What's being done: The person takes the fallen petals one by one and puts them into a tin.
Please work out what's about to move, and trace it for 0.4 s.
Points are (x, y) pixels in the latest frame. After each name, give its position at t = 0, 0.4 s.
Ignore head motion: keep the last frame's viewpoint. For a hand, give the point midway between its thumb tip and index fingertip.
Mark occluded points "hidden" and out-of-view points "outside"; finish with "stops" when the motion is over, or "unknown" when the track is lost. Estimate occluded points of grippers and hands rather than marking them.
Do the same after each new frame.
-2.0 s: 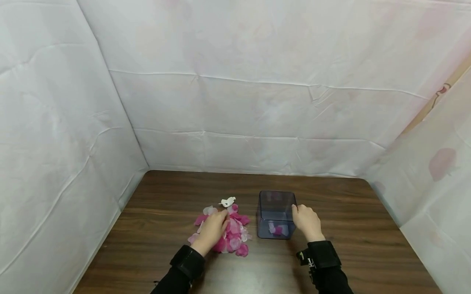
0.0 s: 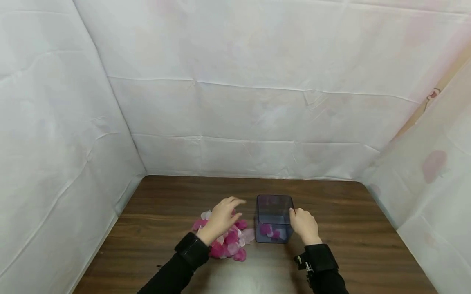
left hand: (242, 211) (215, 237)

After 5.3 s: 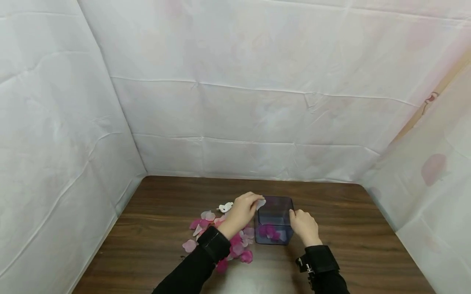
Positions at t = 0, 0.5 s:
pale pink petal: (261, 203) (282, 210)
left hand: (260, 202) (283, 206)

